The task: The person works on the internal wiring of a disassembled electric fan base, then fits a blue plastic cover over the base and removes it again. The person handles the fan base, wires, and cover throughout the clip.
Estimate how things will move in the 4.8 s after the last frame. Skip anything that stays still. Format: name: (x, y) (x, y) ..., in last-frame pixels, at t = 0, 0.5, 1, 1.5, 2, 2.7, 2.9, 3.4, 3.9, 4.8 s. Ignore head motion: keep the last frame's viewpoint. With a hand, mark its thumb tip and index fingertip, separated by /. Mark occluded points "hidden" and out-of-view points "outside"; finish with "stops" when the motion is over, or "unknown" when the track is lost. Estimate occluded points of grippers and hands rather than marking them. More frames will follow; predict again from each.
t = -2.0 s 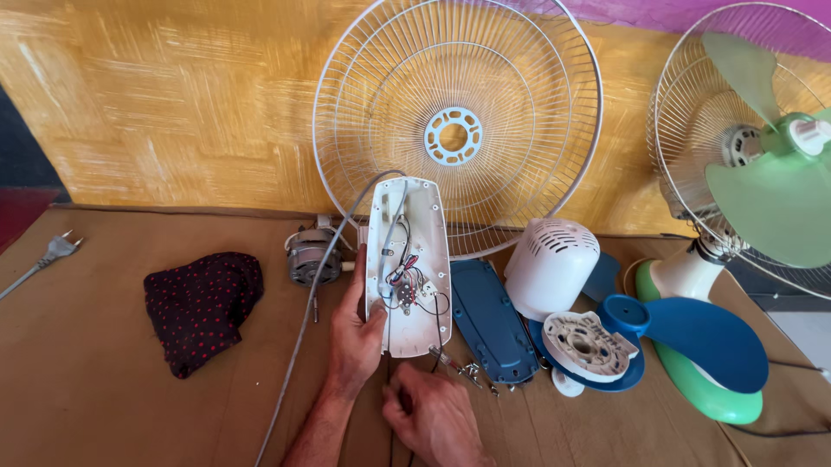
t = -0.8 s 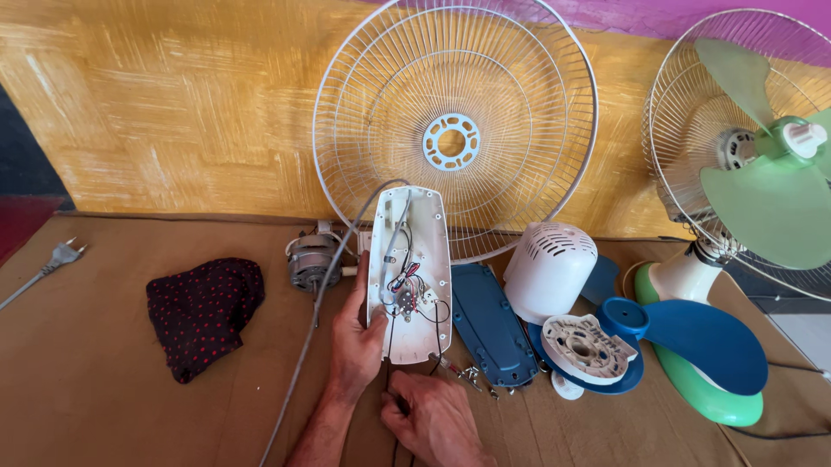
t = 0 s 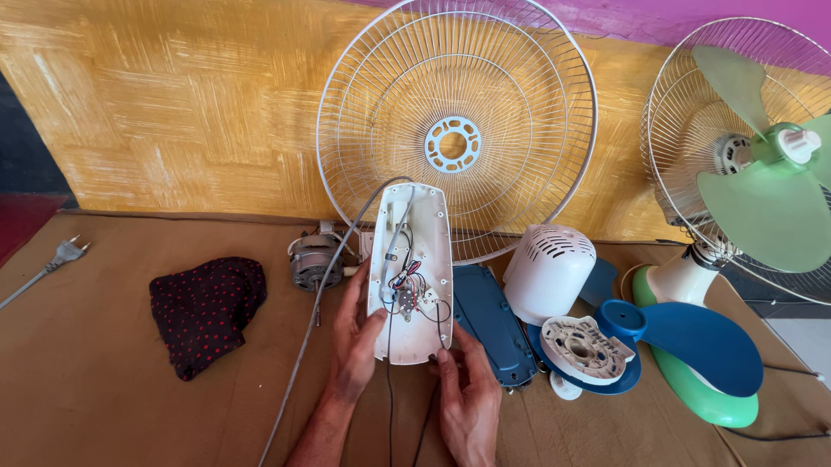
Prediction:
white plastic fan base: (412, 272) (415, 283) (421, 287) (439, 281) (393, 289) (359, 295) (354, 295) (409, 298) (435, 298) (455, 276)
left hand: (385, 311)/(371, 256) (371, 290)/(382, 260) (380, 296)/(388, 261) (385, 296)/(384, 262) (355, 294)/(368, 266) (324, 290)/(350, 275) (324, 287)/(352, 275) (359, 287)/(382, 253) (374, 283)/(368, 262) (311, 292)/(289, 260)
right hand: (444, 351)/(453, 323) (446, 352)/(455, 328) (457, 349)/(452, 328) (471, 349)/(466, 329) (444, 357)/(448, 325) (420, 389)/(449, 323) (403, 410)/(434, 332) (382, 392)/(480, 311) (403, 373)/(484, 308) (455, 361)/(495, 307)

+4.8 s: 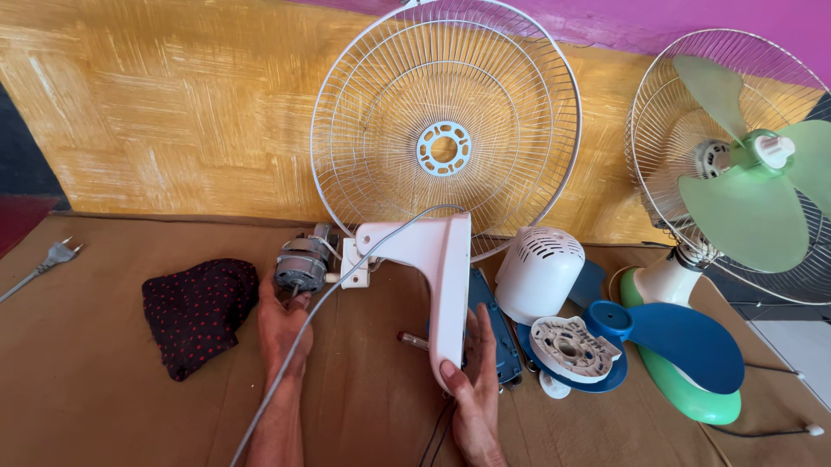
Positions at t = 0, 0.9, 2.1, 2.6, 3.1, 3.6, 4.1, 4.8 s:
white plastic fan base: (444, 279) (422, 279) (400, 286) (387, 289) (359, 288) (375, 294) stops
metal fan motor: (301, 266) (271, 272) stops
clear-handled tester screwdriver: (415, 341) (415, 341) (415, 341) (415, 341) (409, 352) (493, 345) (499, 402) (535, 435)
left hand: (303, 295)/(282, 264) (347, 302)/(330, 267) (389, 322)/(388, 288) (363, 311)/(380, 281) (303, 295)/(354, 277) (330, 296)/(370, 284) (334, 297)/(373, 287) (340, 300)/(379, 291)
right hand: (444, 361)/(484, 309) (423, 334)/(453, 300) (407, 353)/(432, 306) (435, 354)/(429, 332) (417, 363)/(419, 347) (493, 348)/(499, 308) (492, 413)/(489, 387) (446, 390)/(443, 368)

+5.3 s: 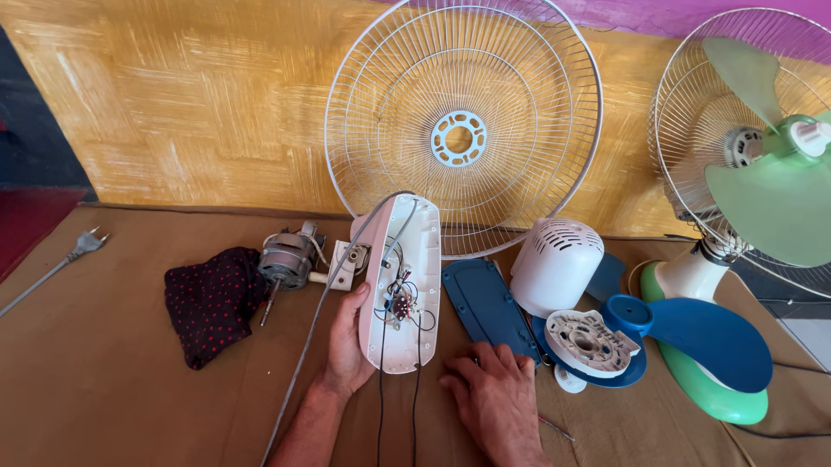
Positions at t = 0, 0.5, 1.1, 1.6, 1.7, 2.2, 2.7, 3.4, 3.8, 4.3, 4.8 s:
white plastic fan base: (400, 283) (401, 280) (401, 285) (399, 290) (399, 293) (403, 300) stops
grey power cord with plug: (313, 322) (313, 322) (313, 322) (313, 322) (313, 322) (320, 316) (313, 319) (289, 311) (294, 317) (289, 316) (266, 317)
left hand: (362, 286)/(402, 281) (361, 283)/(398, 278) (359, 285)/(398, 275) (370, 291)/(400, 284) (371, 291)/(400, 283) (383, 294)/(410, 294) (390, 304)/(417, 305) (382, 301)/(414, 303) stops
right hand: (448, 378)/(449, 362) (427, 337)/(436, 308) (437, 338)/(439, 306) (401, 278)/(417, 258) (396, 275)/(413, 264) (410, 283)/(415, 278) (422, 258)/(429, 256) (424, 268)/(433, 269) (423, 279)/(441, 287) (430, 275)/(431, 267) (437, 251)/(450, 246)

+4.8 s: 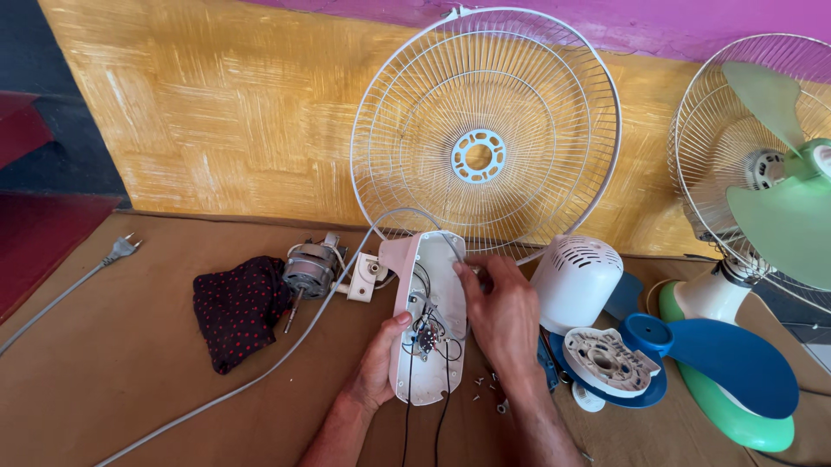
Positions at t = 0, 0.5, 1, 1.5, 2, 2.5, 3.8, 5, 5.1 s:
grey power cord with plug: (312, 324) (302, 324) (305, 326) (288, 315) (294, 319) (285, 304) (312, 297) (325, 291) (325, 290)
left hand: (406, 313)/(437, 315) (401, 315)/(434, 312) (399, 314)/(433, 312) (401, 318)/(434, 323) (405, 319)/(435, 320) (401, 308)/(418, 292) (400, 302)/(393, 266) stops
right hand: (460, 268)/(472, 263) (437, 316)/(449, 312) (454, 293)/(465, 270) (445, 333)/(440, 322) (452, 272)/(461, 260) (442, 296)/(457, 265) (439, 310)/(446, 309) (437, 311)/(444, 308) (432, 305)/(445, 285)

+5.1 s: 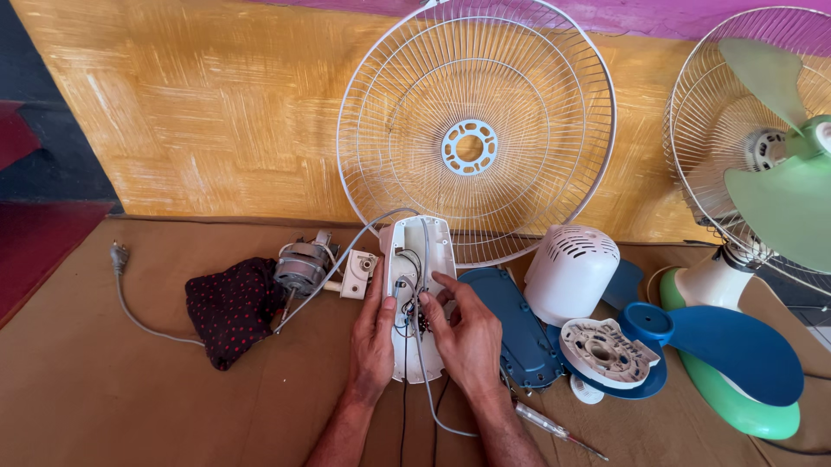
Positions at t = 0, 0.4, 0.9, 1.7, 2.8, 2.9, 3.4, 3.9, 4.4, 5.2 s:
grey power cord with plug: (316, 289) (315, 289) (316, 289) (312, 289) (315, 287) (315, 287) (313, 286) (311, 290) (314, 289) (314, 272)
right hand: (425, 300)/(438, 280) (428, 310)/(434, 311) (422, 305)/(430, 296) (425, 299)/(435, 288) (454, 371)/(446, 373) (455, 371)/(447, 369) (420, 305)/(429, 299) (430, 290)/(441, 272) (435, 269)/(433, 233) (432, 256)/(439, 239)

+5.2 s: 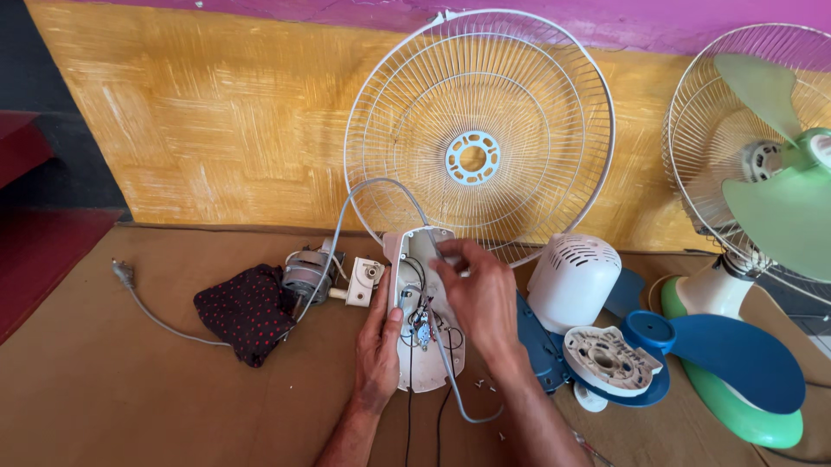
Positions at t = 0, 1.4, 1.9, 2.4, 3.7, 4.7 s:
grey power cord with plug: (322, 278) (326, 274) (329, 269) (333, 270) (333, 267) (339, 264)
right hand: (436, 263)/(443, 246) (439, 271)/(443, 253) (437, 271)/(443, 264) (444, 300)/(450, 281) (452, 361)/(467, 343) (440, 289)/(443, 263)

